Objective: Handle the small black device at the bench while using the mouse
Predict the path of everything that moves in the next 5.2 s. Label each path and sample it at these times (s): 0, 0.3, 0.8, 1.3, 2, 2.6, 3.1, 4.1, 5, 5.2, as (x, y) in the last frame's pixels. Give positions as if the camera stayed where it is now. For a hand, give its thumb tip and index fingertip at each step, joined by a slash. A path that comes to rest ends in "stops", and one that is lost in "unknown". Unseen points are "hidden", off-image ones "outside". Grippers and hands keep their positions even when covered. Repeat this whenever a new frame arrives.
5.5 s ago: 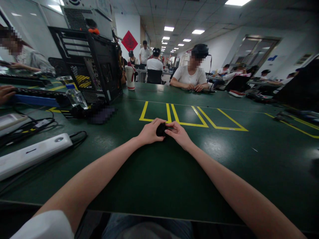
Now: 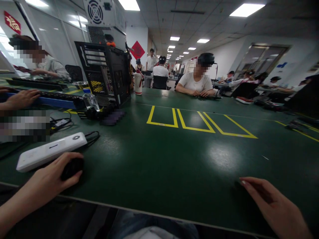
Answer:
black computer mouse: hidden (138, 143) (168, 129) (169, 133) stops
right hand: (243, 186)/(242, 181) (198, 166)/(193, 163) (170, 127)/(169, 126) (172, 135)/(171, 130) stops

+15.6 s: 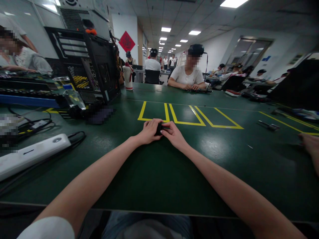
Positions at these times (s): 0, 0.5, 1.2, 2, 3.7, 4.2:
black computer mouse: (159, 129) (160, 129) (161, 130) (168, 126) hidden (116, 148)
left hand: (160, 136)/(163, 123) (159, 136)/(163, 123) (160, 133)/(159, 122) (168, 128)/(165, 114) unknown
right hand: (162, 132)/(162, 126) (164, 135)/(162, 128) (165, 135)/(165, 125) (171, 132)/(172, 124) (243, 178)/(243, 171) (194, 173)/(189, 168)

